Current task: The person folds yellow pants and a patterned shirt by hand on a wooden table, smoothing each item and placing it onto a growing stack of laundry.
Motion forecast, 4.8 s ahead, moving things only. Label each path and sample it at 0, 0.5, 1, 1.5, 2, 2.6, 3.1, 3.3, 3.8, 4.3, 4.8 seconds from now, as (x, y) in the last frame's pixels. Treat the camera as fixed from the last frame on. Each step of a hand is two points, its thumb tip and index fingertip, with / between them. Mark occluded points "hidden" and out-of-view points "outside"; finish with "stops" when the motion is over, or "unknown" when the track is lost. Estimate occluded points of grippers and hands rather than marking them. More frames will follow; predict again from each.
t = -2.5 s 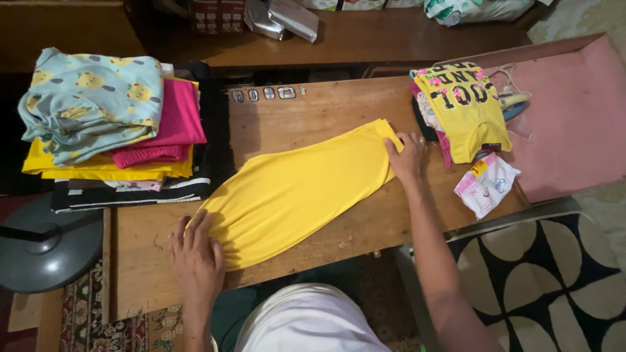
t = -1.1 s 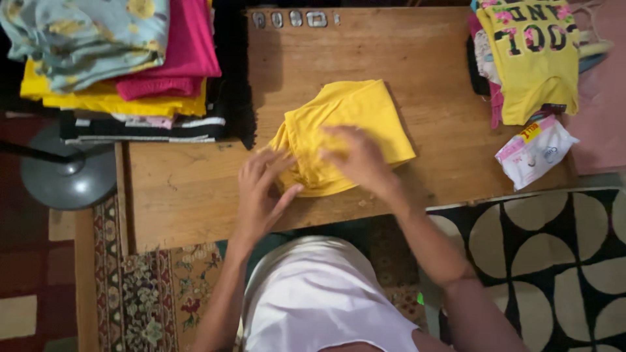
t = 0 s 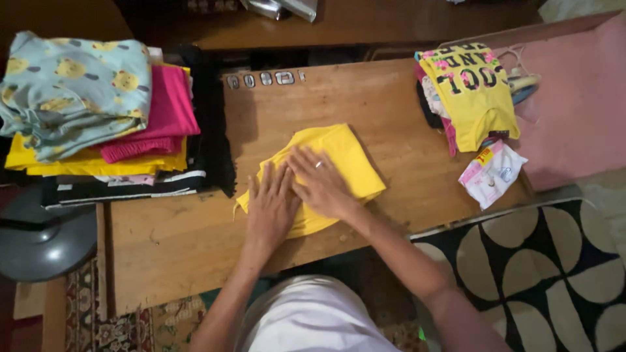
yellow pants: (315, 180) (319, 173) (317, 176) (319, 179) (329, 125) (314, 161) (311, 162) (316, 157) (311, 154) (318, 151) (315, 157)
left hand: (297, 194)/(289, 164) (300, 206)/(279, 169) (298, 207)/(275, 171) (290, 194)/(266, 166) (272, 162)/(272, 146) (296, 156)/(296, 131) (282, 159)/(262, 133) (269, 145)/(256, 125) (267, 153)/(265, 135) stops
right hand: (298, 183)/(296, 154) (301, 172)/(309, 141) (323, 151)/(336, 123) (339, 150)/(357, 121) (380, 124)/(381, 118) (301, 150)/(301, 125) (333, 143)/(344, 120) (276, 150)/(281, 127) (327, 136)/(341, 113) (272, 150)/(274, 123) (324, 141)/(338, 119)

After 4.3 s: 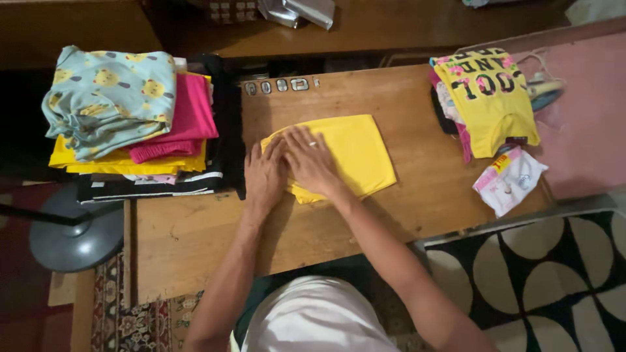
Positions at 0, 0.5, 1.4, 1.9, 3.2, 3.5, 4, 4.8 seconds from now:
yellow pants: (333, 158) (329, 164) (329, 173) (330, 176) (335, 141) (325, 173) (321, 157) (327, 166)
left hand: (283, 159)/(282, 139) (284, 161)/(285, 142) (285, 165)/(282, 145) (292, 171)/(280, 145) (277, 169)/(290, 162) (297, 194)/(300, 166) (308, 164)/(289, 135) (281, 151)/(278, 140)
right hand: (288, 156)/(291, 130) (339, 149)/(354, 129) (322, 178)/(334, 150) (350, 152)/(372, 130) (399, 155)/(401, 129) (384, 154)/(385, 133) (337, 146)/(347, 122) (288, 163)/(289, 136)

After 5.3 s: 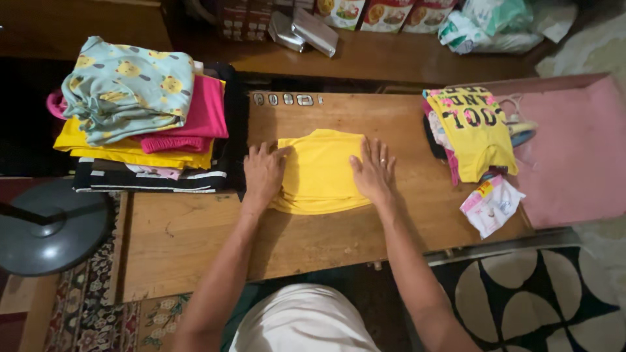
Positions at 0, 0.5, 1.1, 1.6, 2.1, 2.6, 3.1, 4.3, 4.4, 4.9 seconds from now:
yellow pants: (322, 172) (327, 173) (325, 174) (321, 173) (319, 175) (323, 176) (321, 175) (317, 179) (318, 179) (343, 149)
left hand: (283, 160)/(288, 150) (282, 164)/(284, 147) (285, 164)/(285, 148) (282, 163)/(283, 146) (281, 166)/(284, 148) (280, 165)/(282, 148) (279, 163)/(280, 147) (287, 171)/(273, 151) (292, 177)/(271, 159) (294, 162)/(289, 150)
right hand: (351, 157)/(365, 137) (296, 169)/(301, 144) (293, 171)/(302, 143) (322, 153)/(347, 133) (326, 170)/(340, 146) (292, 175)/(298, 147) (291, 161)/(309, 136) (342, 166)/(366, 141) (346, 165)/(367, 139) (383, 151)/(395, 127)

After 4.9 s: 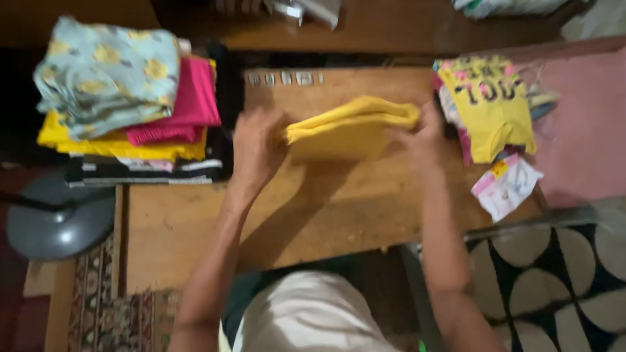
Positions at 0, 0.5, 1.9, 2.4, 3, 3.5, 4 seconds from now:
yellow pants: (347, 127) (329, 151) (327, 150) (326, 151) (325, 147) (338, 160) (332, 172)
left hand: (294, 141)/(288, 128) (288, 153)/(302, 136) (286, 151)/(278, 117) (296, 154)/(283, 124) (297, 154)/(282, 120) (309, 161)/(298, 119) (291, 170)/(303, 145)
right hand: (390, 128)/(404, 102) (364, 140)/(369, 118) (329, 122)/(353, 104) (333, 129)/(349, 109) (339, 151)/(354, 125) (362, 143)/(365, 124) (383, 146)/(381, 136)

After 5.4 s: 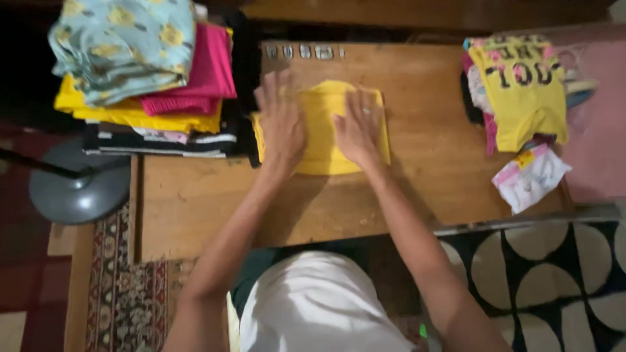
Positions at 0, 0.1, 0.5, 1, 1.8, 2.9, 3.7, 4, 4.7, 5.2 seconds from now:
yellow pants: (323, 129) (324, 123) (327, 123) (340, 122) (330, 127) (314, 129) (316, 123) (319, 129) (314, 122) (316, 119)
left hand: (297, 110)/(292, 76) (311, 110)/(309, 80) (303, 116)/(290, 86) (345, 144)/(324, 106) (320, 124)/(303, 103) (319, 123)/(320, 96) (295, 117)/(287, 87) (299, 120)/(298, 91) (295, 114)/(296, 94) (298, 123)/(292, 89)
right hand: (338, 117)/(349, 89) (323, 119)/(328, 87) (358, 111)/(383, 89) (393, 124)/(391, 107) (349, 104)/(355, 83) (324, 134)/(326, 102) (306, 119)/(302, 88) (311, 162)/(308, 139) (302, 132)/(304, 100) (301, 116)/(298, 85)

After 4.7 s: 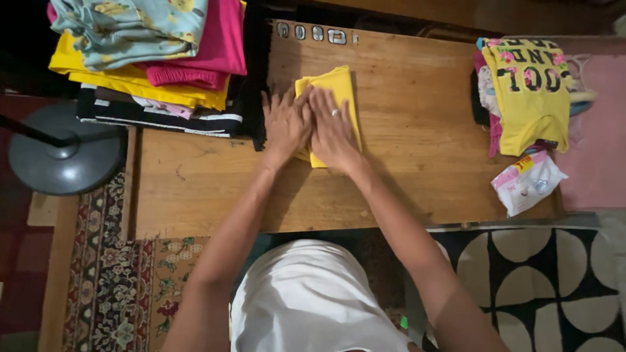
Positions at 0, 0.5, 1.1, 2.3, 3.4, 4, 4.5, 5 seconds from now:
yellow pants: (325, 116) (327, 114) (330, 122) (345, 135) (348, 136) (157, 2) outside (150, 7)
left hand: (307, 107)/(309, 87) (308, 116)/(305, 82) (321, 132)/(296, 89) (349, 184)/(338, 142) (346, 173)/(357, 161) (144, 4)/outside (124, 35)/(52, 16) (311, 126)/(317, 99)
right hand: (312, 125)/(317, 93) (311, 109)/(311, 78) (342, 126)/(364, 98) (339, 148)/(339, 114) (438, 102)/(429, 90) (432, 103)/(423, 92) (431, 104)/(432, 94) (456, 95)/(495, 73)

